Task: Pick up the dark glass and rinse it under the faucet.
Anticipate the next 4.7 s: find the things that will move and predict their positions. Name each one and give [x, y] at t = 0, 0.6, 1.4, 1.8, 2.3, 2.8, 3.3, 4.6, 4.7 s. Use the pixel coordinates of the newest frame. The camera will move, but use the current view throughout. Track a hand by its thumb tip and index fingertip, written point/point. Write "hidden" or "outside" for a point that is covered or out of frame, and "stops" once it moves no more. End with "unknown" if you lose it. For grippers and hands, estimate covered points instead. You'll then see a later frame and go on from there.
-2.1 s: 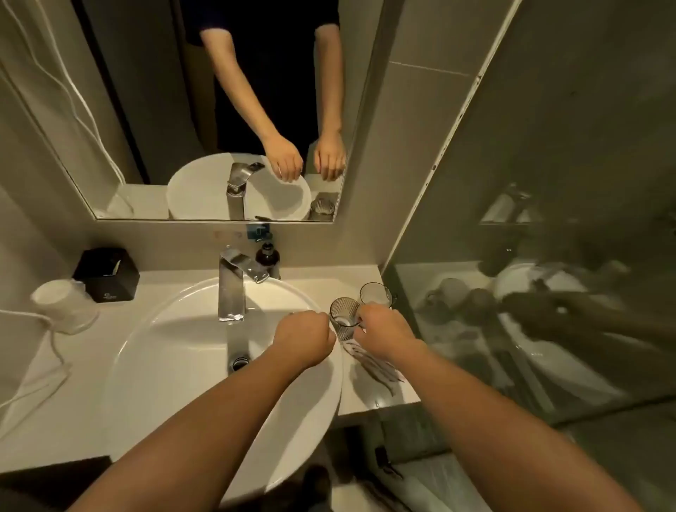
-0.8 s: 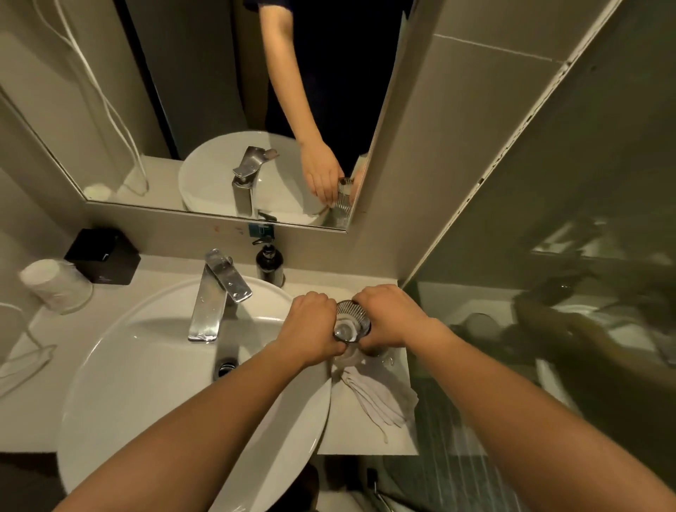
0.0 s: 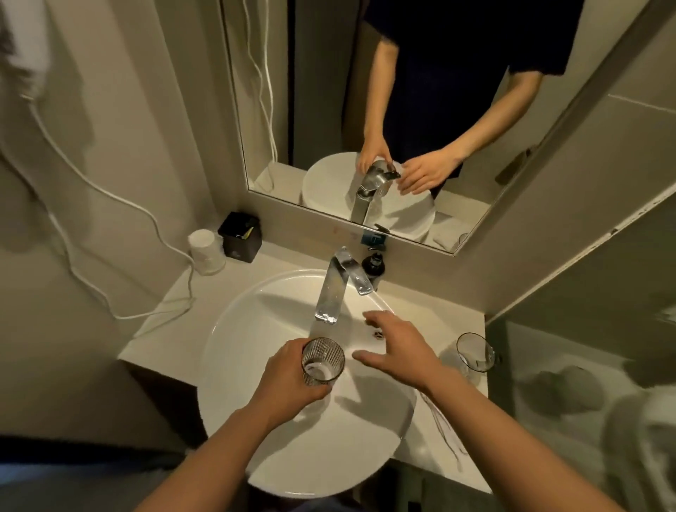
dark ribbed glass: [322, 362] [314, 338] [310, 341] [319, 345] [320, 344] [314, 344] [316, 349] [328, 354] [328, 353]
chrome faucet lever: [354, 270] [350, 263] [349, 257] stops
left hand: [335, 385]/[317, 346] [327, 359]/[307, 329] [329, 352]/[298, 335] [334, 358]/[310, 338] [339, 354]/[307, 339] [322, 358]/[304, 331] [320, 364]/[308, 336] [327, 340]/[317, 352] [325, 342]/[318, 350]
right hand: [353, 356]/[363, 315] [364, 281]/[357, 272] [322, 382]/[338, 349] [307, 378]/[325, 350] [305, 377]/[323, 349] [307, 374]/[320, 344] [313, 381]/[324, 347] [321, 381]/[336, 337] [324, 379]/[334, 337]

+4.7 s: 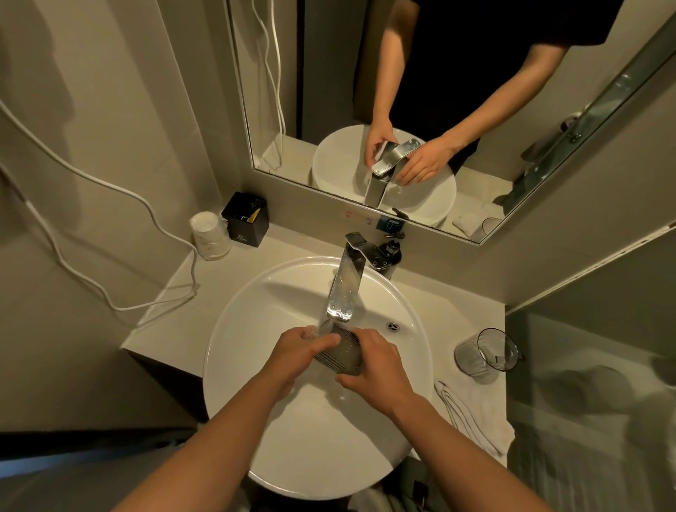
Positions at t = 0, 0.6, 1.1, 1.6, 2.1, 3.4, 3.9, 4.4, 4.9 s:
chrome faucet lever: [364, 247] [364, 247] [364, 247] [364, 247] [364, 247] [364, 247] [364, 247] [367, 260] [369, 263]
left hand: [337, 339]/[329, 345] [335, 343]/[334, 343] [335, 336]/[328, 349] [334, 337]/[331, 341] [331, 335]/[330, 342] [333, 332]/[325, 353] [326, 336]/[323, 347] stops
right hand: [335, 377]/[346, 332] [334, 374]/[345, 331] [328, 378]/[346, 331] [327, 376]/[344, 331] [330, 369]/[343, 326] [334, 378]/[349, 330] [369, 322]/[370, 289] [398, 320]/[384, 278] [337, 381]/[341, 347]

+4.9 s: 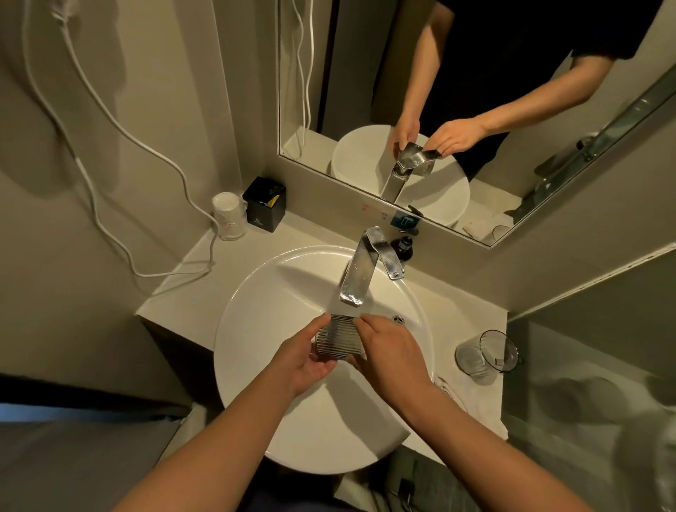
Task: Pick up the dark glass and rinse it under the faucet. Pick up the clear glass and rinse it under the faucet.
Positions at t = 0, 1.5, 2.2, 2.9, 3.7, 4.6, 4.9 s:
dark ribbed glass: [340, 338] [477, 316] [459, 326] [448, 332] stops
clear glass mug with handle: [488, 355] [488, 355] [488, 355] [528, 357] [351, 353] [341, 324] [339, 322]
chrome faucet lever: [384, 252] [384, 252] [384, 252] [384, 252] [384, 252] [381, 245] [379, 237]
left hand: [334, 318]/[336, 334] [476, 341]/[475, 303] [464, 349]/[459, 297] [524, 376]/[529, 333] [359, 390]/[356, 332] [348, 347]/[336, 302] [348, 344]/[331, 302]
right hand: [345, 362]/[350, 330] [472, 341]/[485, 312] [476, 342]/[497, 307] [525, 379]/[545, 351] [349, 385]/[362, 337] [398, 274]/[393, 266] [397, 254]/[393, 248]

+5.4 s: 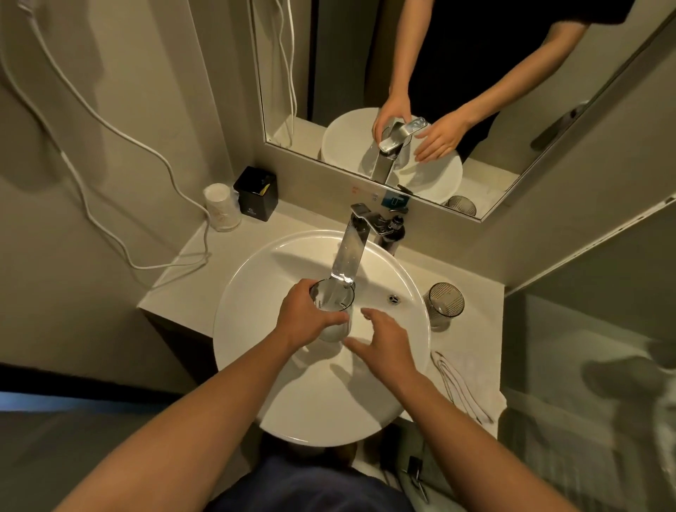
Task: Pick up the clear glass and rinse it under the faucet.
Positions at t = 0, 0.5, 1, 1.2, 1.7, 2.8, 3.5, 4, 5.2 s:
clear glass mug with handle: [333, 306] [340, 312] [340, 314] stops
left hand: [348, 316]/[323, 289] [346, 316]/[321, 299] [346, 311]/[327, 313] [340, 318]/[329, 316] [345, 317]/[325, 313] [344, 307]/[332, 314] [343, 312]/[323, 313] [340, 313]/[329, 316] [340, 303]/[328, 301]
right hand: [343, 341]/[363, 311] [331, 347]/[354, 315] [334, 344]/[356, 305] [339, 346]/[355, 301] [339, 344]/[357, 302] [338, 342]/[359, 298] [342, 345]/[356, 305] [341, 352]/[355, 307] [341, 350]/[357, 298]

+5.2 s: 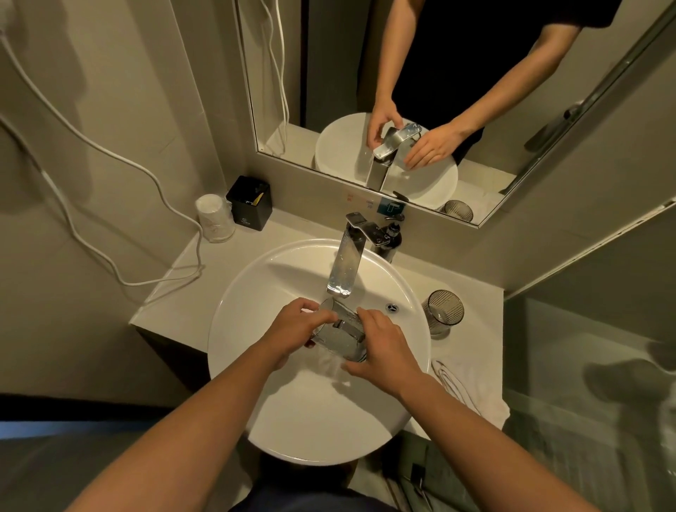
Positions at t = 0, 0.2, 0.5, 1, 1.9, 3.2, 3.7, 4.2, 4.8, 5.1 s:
clear glass mug with handle: [341, 330] [345, 329] [344, 329] [346, 327] [345, 331] [331, 317] [323, 316] [323, 321] [330, 330] [331, 337]
chrome faucet lever: [364, 227] [364, 227] [364, 227] [364, 227] [364, 227] [364, 227] [364, 227] [363, 225] [369, 241] [369, 241]
left hand: [337, 316]/[324, 313] [338, 324]/[331, 310] [337, 325]/[327, 305] [343, 326]/[337, 312] [336, 317]/[337, 326] [317, 304]/[318, 315] [312, 300]/[308, 311] [311, 311]/[307, 318] [320, 315]/[317, 325] [321, 321]/[325, 336]
right hand: [340, 364]/[355, 310] [343, 361]/[356, 314] [343, 361]/[356, 313] [345, 358]/[365, 326] [341, 359]/[362, 323] [331, 337]/[349, 298] [333, 332]/[350, 297] [368, 277]/[375, 236] [332, 359]/[351, 326] [341, 359]/[352, 335]

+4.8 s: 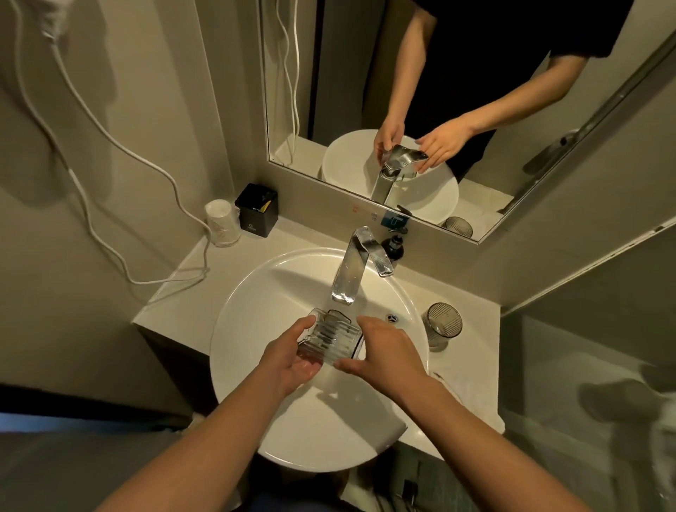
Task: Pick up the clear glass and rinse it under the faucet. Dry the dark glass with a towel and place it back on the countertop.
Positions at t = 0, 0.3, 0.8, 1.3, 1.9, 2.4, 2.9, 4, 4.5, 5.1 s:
dark ribbed glass: [441, 325] [441, 325] [441, 325] [441, 325] [441, 325] [441, 325] [444, 322] [424, 339] [411, 352] [405, 377]
clear glass mug with handle: [331, 337] [332, 344] [350, 358] [473, 345] [485, 349] [477, 352] [485, 351] [485, 351] [485, 351] hidden
small white towel: [472, 405] [472, 405] [472, 405] [472, 405] [472, 405] [472, 405] [472, 405] [472, 405] [565, 382] hidden
left hand: [323, 321]/[319, 332] [324, 327]/[327, 343] [361, 353]/[343, 343] [494, 377]/[499, 315] [507, 365]/[507, 328] [498, 366]/[495, 327] [440, 344]/[434, 307] [426, 370]/[424, 317] [412, 382]/[413, 326] [403, 399]/[417, 340]
right hand: [334, 364]/[353, 333] [343, 365]/[354, 342] [370, 369]/[384, 325] [485, 374]/[506, 324] [497, 361]/[521, 338] [491, 361]/[511, 340] [447, 339]/[459, 312] [444, 369]/[462, 379] [489, 384]/[490, 380] [504, 361]/[497, 345]

